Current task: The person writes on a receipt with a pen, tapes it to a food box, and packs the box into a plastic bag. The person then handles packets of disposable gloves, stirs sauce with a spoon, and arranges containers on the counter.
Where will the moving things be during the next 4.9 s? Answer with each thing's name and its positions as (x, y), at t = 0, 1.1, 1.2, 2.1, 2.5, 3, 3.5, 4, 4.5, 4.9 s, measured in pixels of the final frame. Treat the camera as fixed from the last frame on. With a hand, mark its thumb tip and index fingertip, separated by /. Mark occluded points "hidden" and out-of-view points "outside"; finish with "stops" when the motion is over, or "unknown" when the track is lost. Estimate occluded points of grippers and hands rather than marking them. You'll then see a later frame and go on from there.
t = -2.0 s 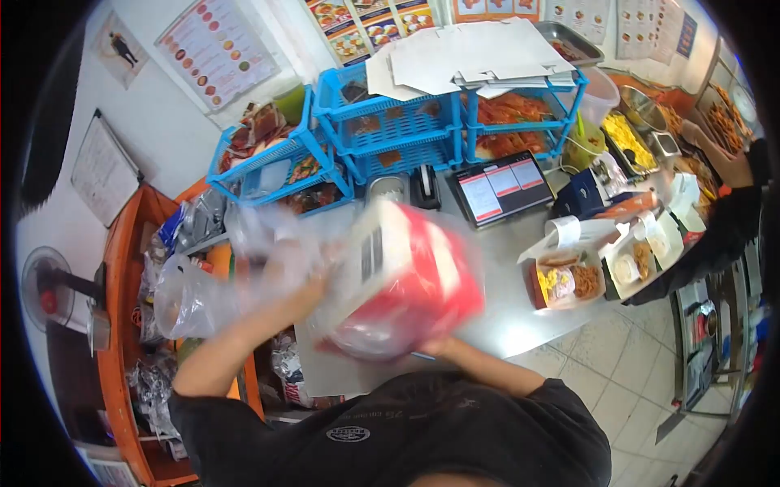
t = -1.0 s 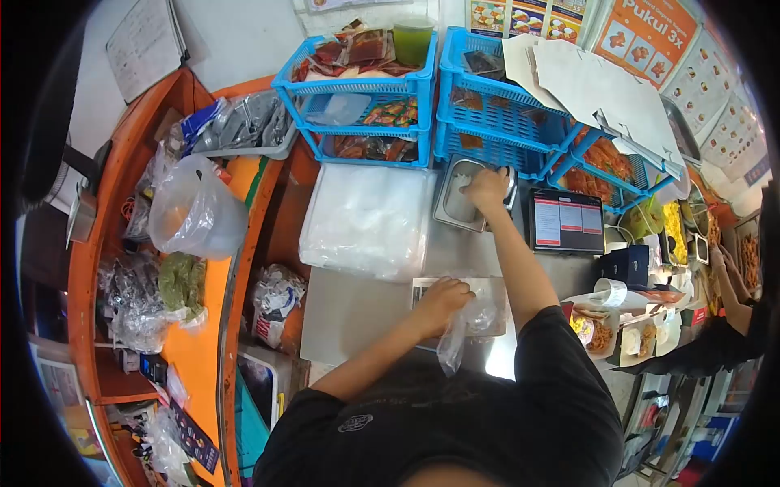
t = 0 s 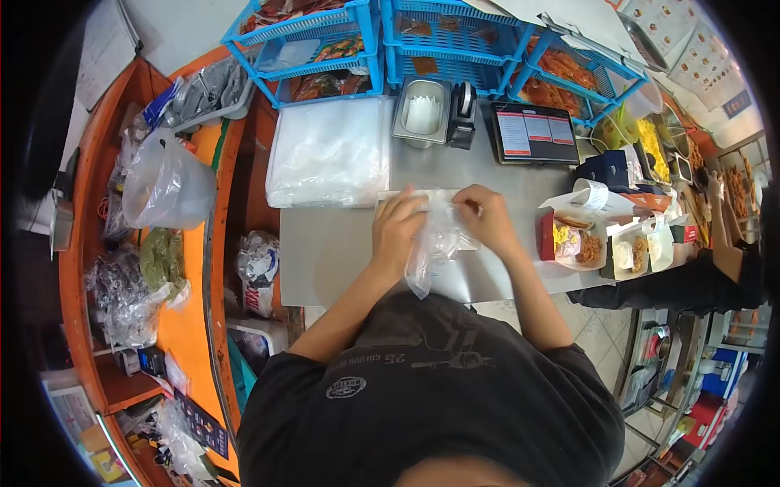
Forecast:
red and white food box in a clear plastic bag: (433, 223) (434, 226) (433, 226) (426, 229) (425, 232) (422, 233) (186, 282) (99, 272) (103, 220) (136, 161)
translucent bucket of green paste: (168, 183) (168, 183) (168, 183) (168, 183) (168, 183) (168, 183) (168, 183) (165, 181) (189, 169) (190, 170)
left hand: (422, 225)/(423, 213) (423, 221)/(422, 211) (421, 221)/(421, 211) (422, 220)/(424, 215) (376, 219)/(389, 185) (369, 303)/(313, 246) (220, 307)/(187, 282) (116, 280)/(98, 303) (115, 232)/(96, 244) (146, 174)/(123, 186)
right hand: (458, 211)/(456, 203) (437, 220)/(436, 218) (436, 224)/(433, 224) (436, 213)/(437, 210) (465, 221)/(468, 208) (419, 219)/(418, 217) (156, 273)/(159, 272) (110, 246)/(104, 230) (148, 228)/(144, 223) (148, 230)/(143, 222)

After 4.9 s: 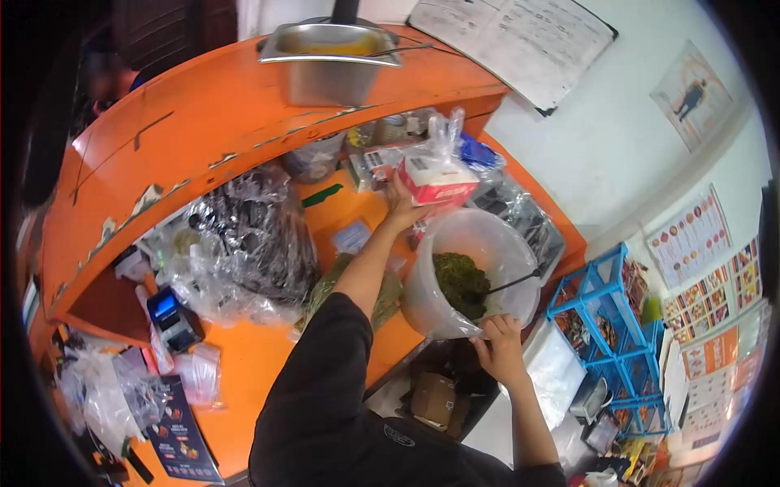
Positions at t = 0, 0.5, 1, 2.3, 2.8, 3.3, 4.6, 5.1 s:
translucent bucket of green paste: (470, 275) (459, 269) (462, 257) (452, 265) stops
blue packet of disposable gloves: hidden hidden hidden hidden hidden hidden (163, 298) (141, 278)
left hand: (433, 210)/(394, 167) (409, 202)/(403, 182) (475, 304)/(473, 280) (307, 326)/(303, 313) (267, 101)/(223, 66) (275, 99)/(232, 62) (188, 320)/(176, 306) (169, 299)/(164, 281)
right hand: (474, 341)/(482, 331) (471, 334)/(479, 320) (488, 360)/(500, 344) (571, 348)/(602, 334) (512, 169)/(513, 170) (468, 149)/(472, 150) (363, 6)/(374, 23) (342, 11)/(345, 17)

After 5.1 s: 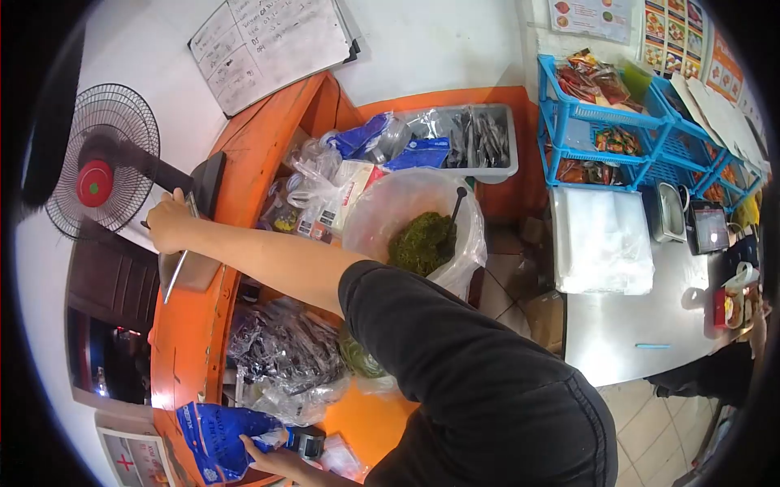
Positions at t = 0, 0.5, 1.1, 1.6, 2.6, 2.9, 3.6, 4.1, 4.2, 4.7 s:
blue packet of disposable gloves: (225, 438) (241, 425) (246, 401) (249, 417) (262, 447) (264, 442) stops
blue packet of disposable gloves: (419, 153) (419, 153) (352, 113) (354, 137) stops
dark long-handled spoon: (194, 217) (194, 217) (194, 217) (194, 217) (176, 222) (166, 234) (163, 238) (167, 237) (162, 242) (169, 230)
left hand: (243, 438)/(240, 430) (250, 424)/(248, 423) (267, 404)/(258, 412) (270, 414)/(260, 419) (268, 453)/(258, 449) (271, 448)/(262, 443) stops
right hand: (155, 237)/(161, 232) (389, 115)/(402, 113) (356, 89)/(354, 88) (275, 147)/(279, 144) (160, 230)/(171, 221) (151, 244)/(160, 242) (149, 249)/(159, 246) (153, 246)/(161, 240) (148, 252)/(157, 248) (155, 238)/(165, 234)

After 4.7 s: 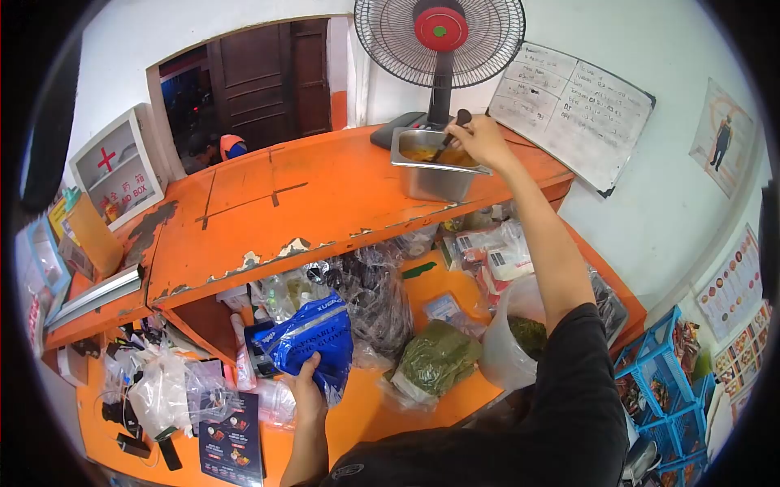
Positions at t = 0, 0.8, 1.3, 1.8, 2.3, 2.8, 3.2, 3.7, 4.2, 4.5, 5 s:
blue packet of disposable gloves: (310, 342) (310, 341) (316, 340) (326, 338) (327, 338) (326, 335) (342, 335) (338, 335) (330, 339) (337, 341) (323, 362)
dark long-handled spoon: (450, 136) (452, 139) (451, 137) (458, 137) (464, 132) (456, 136) (449, 139) (453, 140) (466, 138) hidden hidden
left hand: (316, 356)/(301, 336) (315, 354)/(304, 339) (320, 354)/(308, 338) (324, 354)/(312, 335) (325, 344)/(330, 338) (326, 343)/(328, 337) (345, 348)/(329, 329) (342, 348)/(327, 331) (334, 351)/(321, 334) (336, 356)/(329, 346) (328, 381)/(313, 361)
right hand: (449, 128)/(451, 136) (450, 131)/(448, 139) (451, 127)/(448, 136) (459, 127)/(464, 136) (470, 125)/(478, 130) (463, 130)/(466, 135) (452, 134)/(450, 143) (458, 131)/(456, 140) (468, 128)/(468, 136) (468, 139)/(467, 135) (451, 125)/(451, 132)

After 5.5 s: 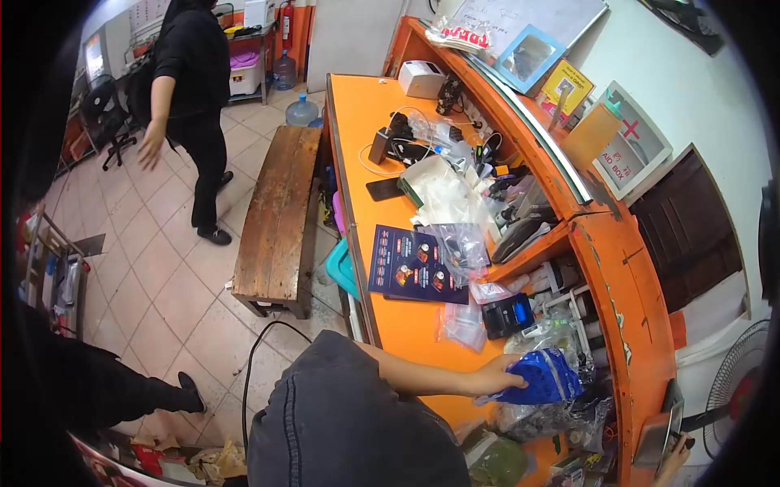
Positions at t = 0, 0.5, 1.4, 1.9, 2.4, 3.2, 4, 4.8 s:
blue packet of disposable gloves: (537, 377) (538, 379) (529, 371) (532, 357) (581, 370) outside hidden hidden
left hand: (524, 384)/(537, 368) (523, 387)/(534, 373) (519, 365)/(526, 366) (526, 367)/(532, 360) (568, 385)/(577, 368) outside unknown
right hand: (686, 433)/(680, 437) (686, 451)/(682, 454) (682, 444)/(677, 444) (678, 437)/(678, 436) (622, 457)/(644, 458) outside unknown

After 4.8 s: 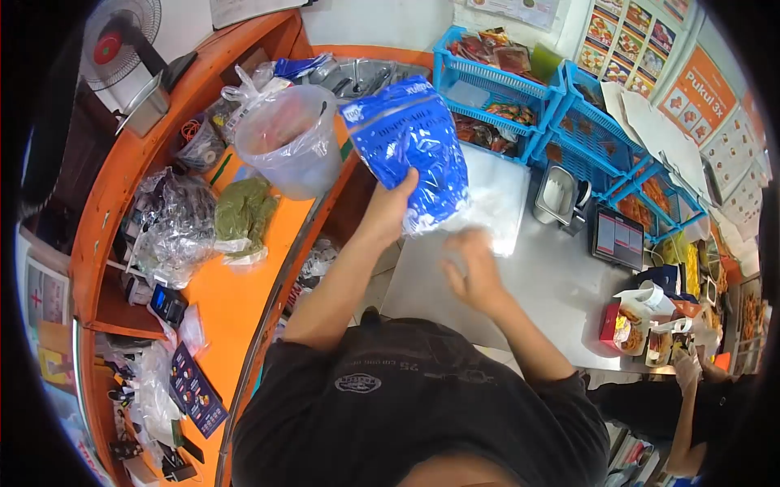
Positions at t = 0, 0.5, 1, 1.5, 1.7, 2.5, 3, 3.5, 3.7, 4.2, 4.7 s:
blue packet of disposable gloves: (409, 149) (418, 168) (421, 173) (392, 153) (392, 153) (356, 149) (373, 162) (368, 185) (360, 199) (121, 305) (136, 293)
folded stack of clear plastic gloves: hidden hidden (420, 237) (423, 219) (424, 212) (468, 170) (515, 112) (467, 97) (474, 93) hidden hidden
left hand: (416, 168)/(416, 156) (423, 186)/(433, 182) (422, 182)/(432, 180) (387, 156)/(403, 153) (389, 165)/(411, 160) (357, 160)/(355, 153) (376, 180)/(367, 174) (372, 207)/(367, 204) (356, 225)/(350, 212) (123, 307)/(121, 314) (134, 297)/(133, 296)
right hand: (441, 270)/(440, 256) (428, 231)/(426, 225) (442, 248)/(442, 237) (449, 254)/(451, 249) (440, 221)/(439, 216) (491, 184)/(490, 176) (522, 125)/(525, 122) (488, 110)/(488, 108) (481, 103)/(478, 94) (466, 139)/(474, 138) (168, 272)/(152, 256)

